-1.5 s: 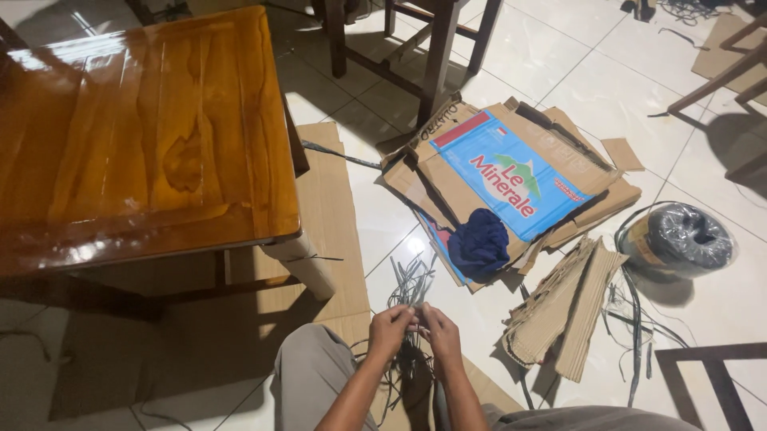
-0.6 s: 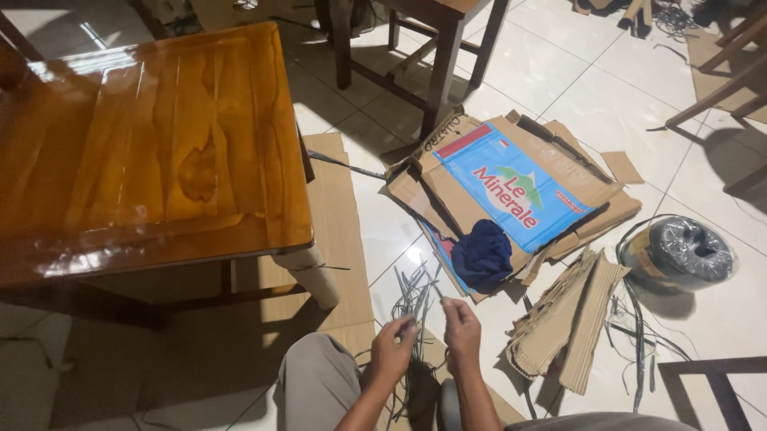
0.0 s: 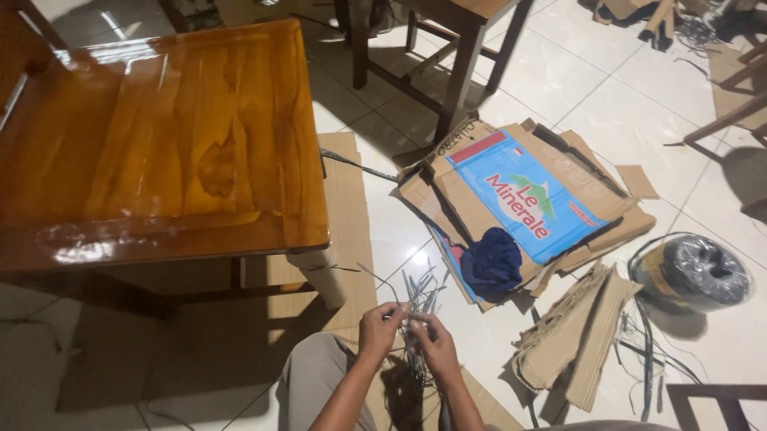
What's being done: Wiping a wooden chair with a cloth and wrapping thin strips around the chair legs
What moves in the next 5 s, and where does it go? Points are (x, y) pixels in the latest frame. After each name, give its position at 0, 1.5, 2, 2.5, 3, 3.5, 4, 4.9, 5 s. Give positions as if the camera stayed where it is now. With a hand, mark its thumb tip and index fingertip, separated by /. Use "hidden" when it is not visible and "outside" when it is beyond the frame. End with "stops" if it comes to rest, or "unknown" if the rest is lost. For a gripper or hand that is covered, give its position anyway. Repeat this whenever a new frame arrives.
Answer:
thin dark tying strip: (395, 302) (321, 290) (317, 292) (328, 296) (337, 305) (335, 318) (322, 301) (339, 302) (339, 301)
left hand: (405, 307)/(405, 311) (308, 283)/(311, 278) (310, 287)/(305, 290) (326, 301)/(328, 298) (325, 301)/(331, 306) (331, 307)/(333, 305) (329, 319)/(333, 306) (333, 305)/(335, 302) (336, 303)/(337, 303)
right hand: (414, 325)/(411, 319) (318, 290)/(329, 277) (318, 290)/(326, 278) (329, 293)/(336, 275) (342, 312)/(338, 301) (342, 332)/(337, 328) (320, 298)/(326, 300) (342, 307)/(349, 311) (343, 308)/(350, 313)

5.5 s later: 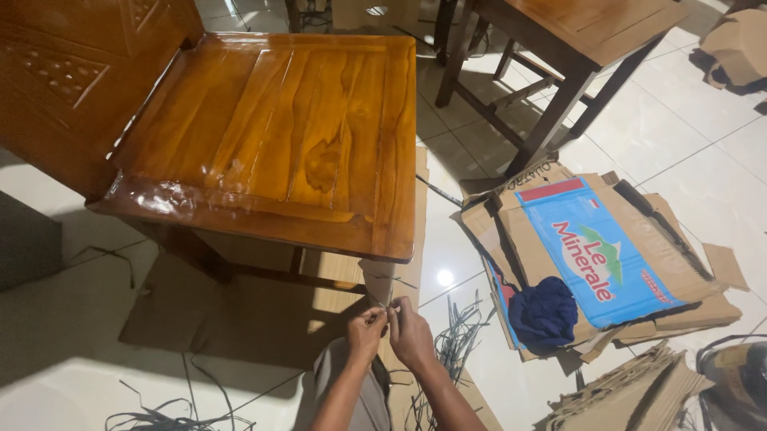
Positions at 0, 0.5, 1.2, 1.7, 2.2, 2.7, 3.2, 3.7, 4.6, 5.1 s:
left hand: (385, 317)/(387, 313) (378, 312)/(378, 317) (372, 311)/(382, 311) (381, 319)/(381, 319) (369, 334)/(368, 316) (371, 329)/(381, 328) (369, 325)/(377, 330) (378, 330)/(386, 328) (399, 332)/(401, 326) (389, 322)/(379, 314)
right hand: (391, 312)/(395, 309) (389, 314)/(388, 308) (387, 313)/(389, 313) (389, 310)/(391, 312) (401, 289)/(402, 286) (397, 276)/(397, 273) (399, 276)/(402, 274) (404, 289)/(401, 288) (396, 300)/(396, 298) (398, 306)/(394, 300)

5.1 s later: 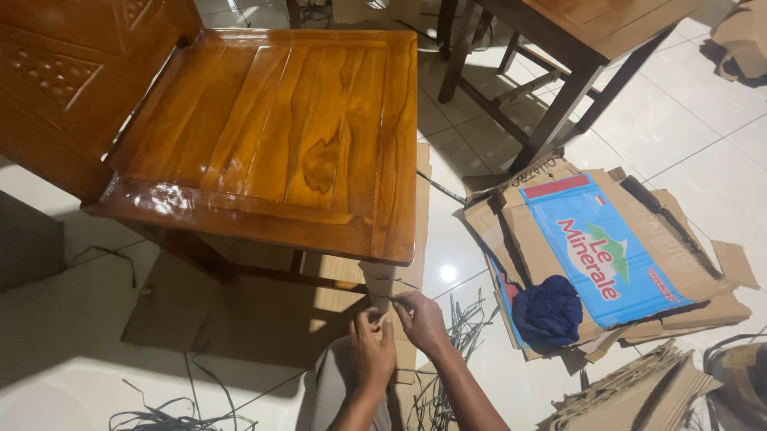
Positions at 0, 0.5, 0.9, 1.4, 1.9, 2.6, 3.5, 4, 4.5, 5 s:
left hand: (389, 323)/(378, 314) (388, 321)/(389, 317) (368, 313)/(379, 313) (384, 305)/(388, 318) (385, 306)/(392, 307) (384, 311)/(389, 309) (378, 311)/(388, 311) (376, 313)/(381, 306) (390, 314)/(390, 311) (386, 308)/(381, 299)
right hand: (397, 306)/(393, 301) (398, 314)/(391, 305) (393, 311)/(390, 308) (395, 310)/(394, 305) (397, 312)/(394, 304) (393, 309)/(394, 305) (405, 295)/(408, 292) (410, 301)/(409, 301) (407, 311)/(406, 312) (403, 332)/(402, 333)

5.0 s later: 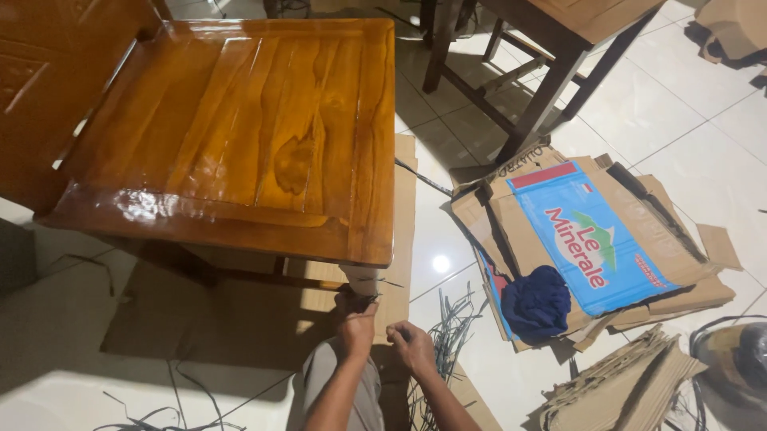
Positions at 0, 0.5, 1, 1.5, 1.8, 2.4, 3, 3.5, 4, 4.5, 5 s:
bundle of thin dark strips: (445, 345) (445, 345) (447, 356) (450, 346) (459, 345) (475, 336) (468, 330) (472, 344) (477, 337) (472, 342) (472, 342)
thin dark loose strip: hidden hidden hidden hidden hidden (429, 376) (425, 378) (426, 391) (408, 398) (388, 373) (388, 373)
left hand: (373, 307)/(368, 298) (375, 301)/(360, 320) (401, 347)/(394, 333) (439, 381)/(438, 361) (450, 384)/(455, 360) (420, 353)/(425, 348) (418, 356)/(423, 351) (419, 357)/(424, 348) (389, 346)/(392, 337) (345, 301)/(345, 294) (353, 296)/(353, 280)
right hand: (390, 332)/(388, 333) (456, 351)/(459, 354) (458, 359)/(458, 358) (434, 355)/(449, 354) (459, 356)/(462, 352) (489, 340)/(497, 336) (487, 321)/(483, 315) (500, 301)/(498, 290) (447, 321)/(443, 315) (413, 281)/(411, 285) (383, 280)/(384, 279)

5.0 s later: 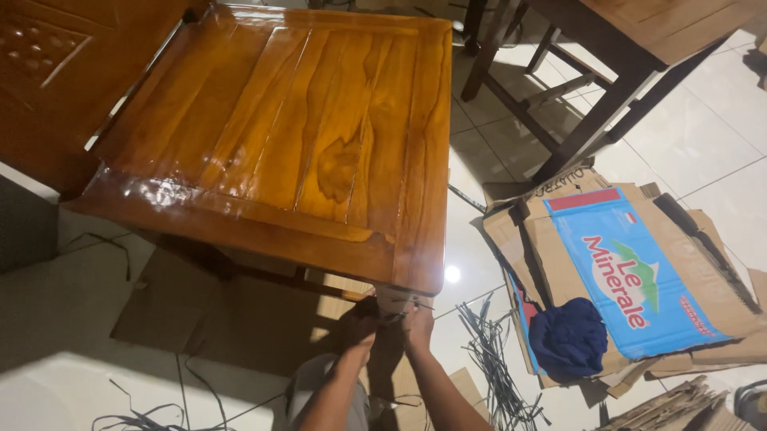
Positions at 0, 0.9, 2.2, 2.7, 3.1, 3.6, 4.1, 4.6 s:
left hand: (376, 312)/(377, 294) (377, 313)/(376, 309) (385, 335)/(388, 335) (393, 332)/(393, 334) (394, 333)/(393, 335) (393, 334)/(394, 338) (393, 334)/(394, 334) (387, 332)/(385, 333)
right hand: (410, 299)/(410, 296) (401, 306)/(402, 304) (395, 336)/(393, 338) (395, 341)/(393, 347) (405, 333)/(400, 327) (397, 319)/(387, 327) (405, 317)/(398, 322) (395, 327)/(398, 326)

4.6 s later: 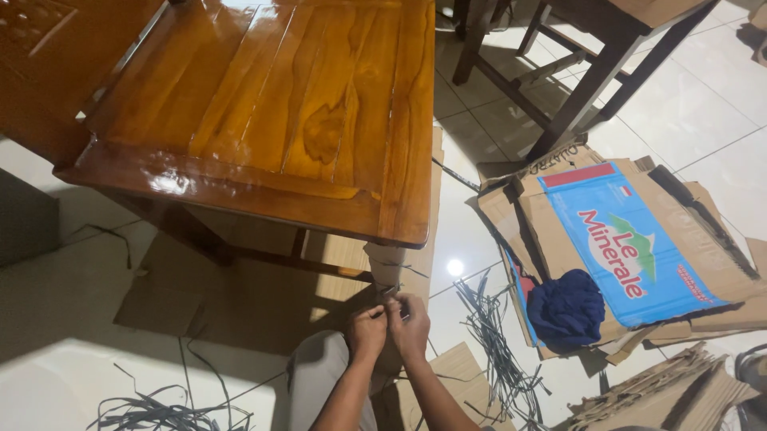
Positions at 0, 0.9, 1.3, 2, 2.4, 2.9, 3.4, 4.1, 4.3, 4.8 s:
right hand: (394, 302)/(397, 302) (396, 311)/(395, 303) (397, 312)/(397, 306) (397, 303)/(399, 308) (394, 300)/(399, 308) (395, 300)/(404, 310) (403, 312)/(402, 307) (409, 290)/(415, 293) (411, 291)/(411, 285) (408, 282)/(411, 287)

